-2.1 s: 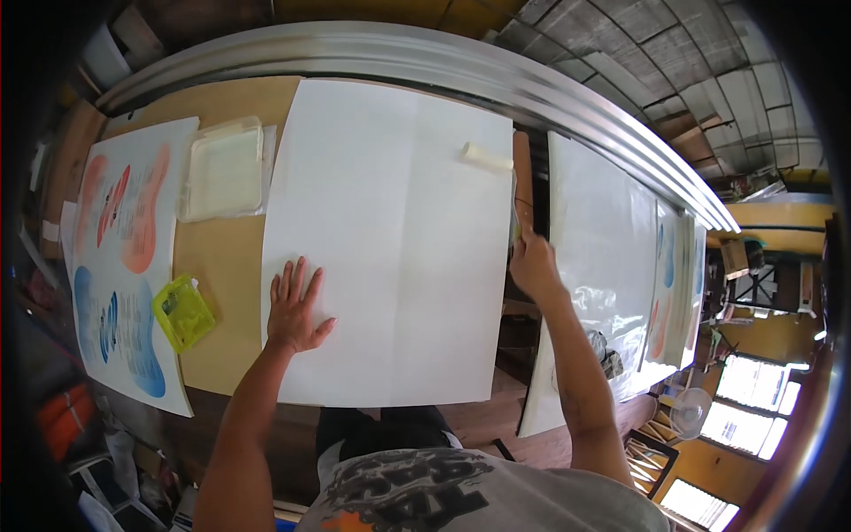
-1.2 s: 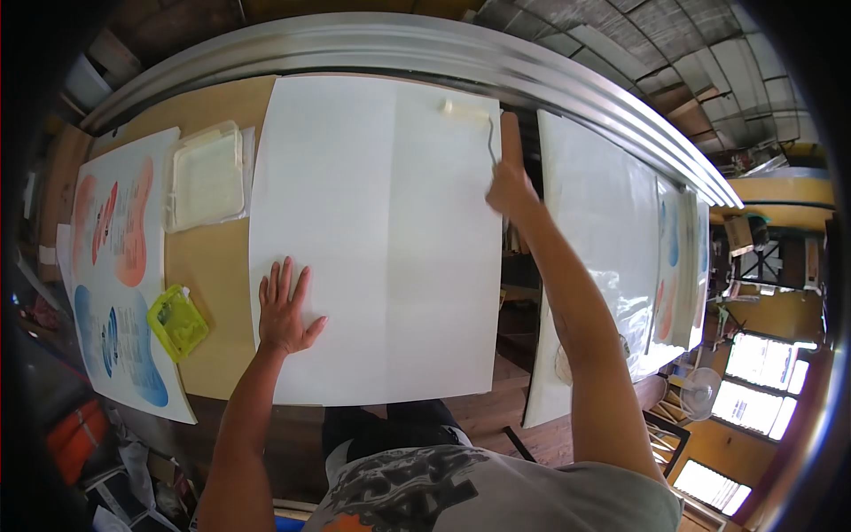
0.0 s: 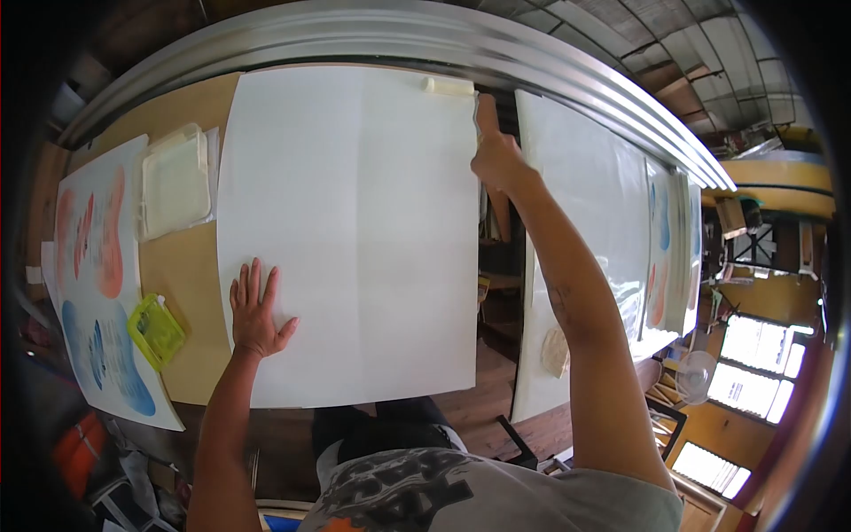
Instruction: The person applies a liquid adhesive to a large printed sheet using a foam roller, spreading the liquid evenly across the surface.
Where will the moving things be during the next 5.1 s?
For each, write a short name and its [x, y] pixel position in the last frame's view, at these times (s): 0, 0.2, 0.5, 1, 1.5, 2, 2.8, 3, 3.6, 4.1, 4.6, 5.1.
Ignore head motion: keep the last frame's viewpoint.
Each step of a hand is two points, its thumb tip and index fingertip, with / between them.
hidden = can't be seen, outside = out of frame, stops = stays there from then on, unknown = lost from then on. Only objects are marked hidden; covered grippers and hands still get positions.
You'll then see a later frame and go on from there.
small foam paint roller: [449, 86] [445, 182] [406, 103] [378, 102] [375, 79] [385, 266] [121, 251] [129, 215] [377, 209] [380, 201] [363, 181] [376, 252]
left hand: [295, 316]/[274, 269] [292, 317]/[271, 269] [293, 316]/[271, 269] [291, 316]/[271, 269] [290, 316]/[270, 269] [288, 319]/[268, 271] [279, 323]/[256, 276] [285, 321]/[264, 276] [286, 322]/[265, 274] stops
right hand: [480, 163]/[483, 154] [501, 264]/[501, 235] [479, 185]/[480, 183] [451, 180]/[448, 172] [415, 157]/[420, 144] [441, 360]/[443, 334] [157, 274]/[167, 272] [200, 277]/[195, 251] [410, 349]/[420, 322] [451, 290]/[450, 278] [419, 274]/[423, 264] [420, 362]/[426, 341]

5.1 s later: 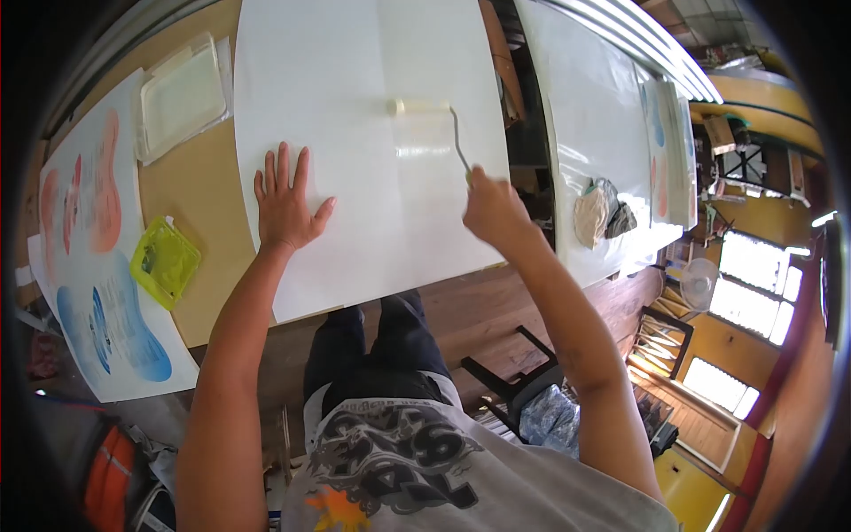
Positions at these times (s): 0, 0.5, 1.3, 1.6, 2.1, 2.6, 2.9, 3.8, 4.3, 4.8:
small foam paint roller: [422, 106] [436, 267] [458, 144] [463, 217] [473, 36] [448, 3] [473, 105] [492, 19] [490, 239] [499, 217]
right hand: [478, 212]/[480, 192] [491, 357]/[495, 324] [489, 238]/[496, 217] [499, 316]/[508, 286] [510, 116]/[509, 110] [494, 82]/[493, 68] [534, 181]/[532, 149] [523, 91]/[524, 83] [523, 328]/[530, 300] [537, 303]/[541, 279]

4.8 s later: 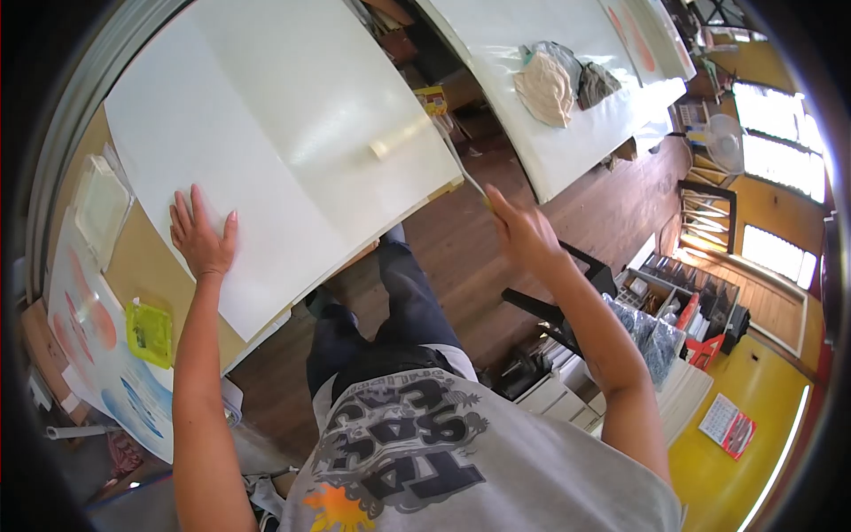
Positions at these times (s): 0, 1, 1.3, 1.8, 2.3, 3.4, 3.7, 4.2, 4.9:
small foam paint roller: [402, 138] [457, 173] [453, 174] [378, 170] [414, 205] [187, 42] [235, 71] [193, 24] outside
right hand: [500, 220]/[492, 188] [550, 242]/[538, 213] [547, 240]/[537, 211] [494, 245]/[477, 209] [517, 272]/[503, 238] [267, 63]/[265, 48] [311, 109]/[308, 79] [259, 45]/[262, 29] outside

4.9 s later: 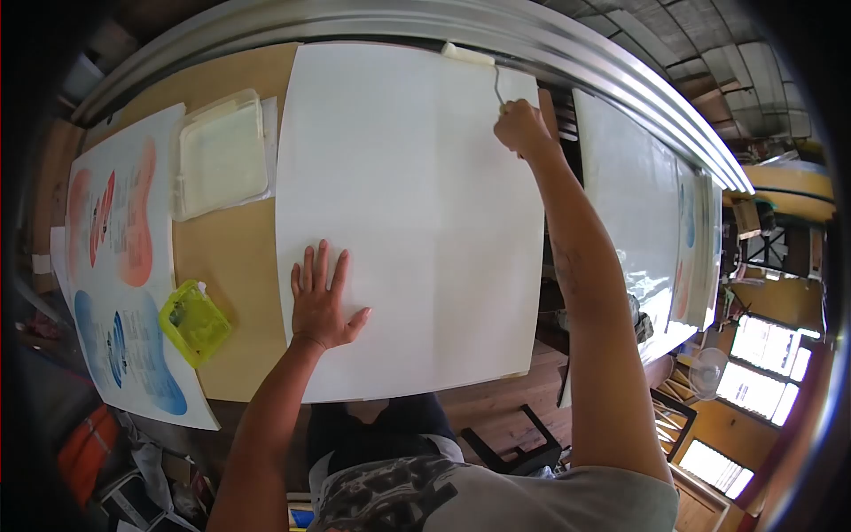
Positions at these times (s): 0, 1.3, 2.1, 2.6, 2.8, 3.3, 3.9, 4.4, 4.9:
small foam paint roller: [468, 56] [526, 102] [542, 333] [534, 330] [524, 312] [531, 368] [521, 418] [442, 432] [180, 334]
left hand: [366, 307]/[344, 253] [370, 305]/[349, 251] [378, 308]/[359, 255] [375, 308]/[360, 258] [374, 308]/[360, 259] [370, 308]/[357, 260] [365, 306]/[347, 259] [305, 469]/[302, 453] [253, 480]/[249, 476]
right hand: [501, 124]/[503, 122] [550, 192]/[558, 171] [561, 410]/[566, 384] [560, 396]/[564, 371] [555, 385]/[559, 360] [543, 433]/[553, 411] [528, 468]/[536, 452] [441, 487]/[457, 472] [274, 436]/[258, 410]

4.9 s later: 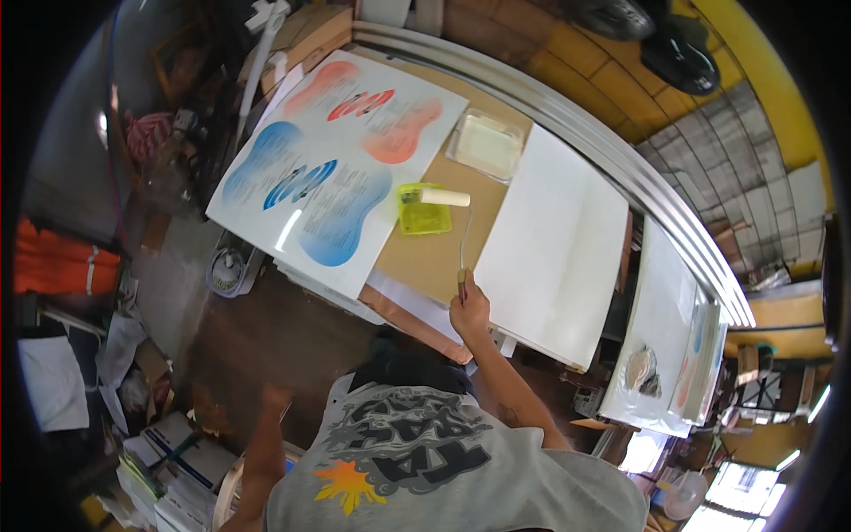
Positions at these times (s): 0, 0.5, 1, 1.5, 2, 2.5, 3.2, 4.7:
small foam paint roller: [445, 198] [426, 194] stops
large white sheet: [555, 243] [555, 243] [552, 256] [546, 246] [565, 250] [589, 261] [586, 253] [589, 272]
left hand: [294, 391]/[290, 386] [312, 386]/[303, 392] [478, 308]/[466, 307] [500, 279]/[484, 270] [579, 284]/[573, 264] [624, 298]/[623, 273] [624, 303]/[624, 275] [554, 306]/[556, 283]
right hand: [461, 298]/[470, 270] [443, 274]/[456, 254] [592, 352]/[603, 359] [590, 352]/[591, 351] [608, 376]/[586, 373] [615, 379]/[591, 355] [603, 390]/[587, 357] [642, 401]/[639, 372]

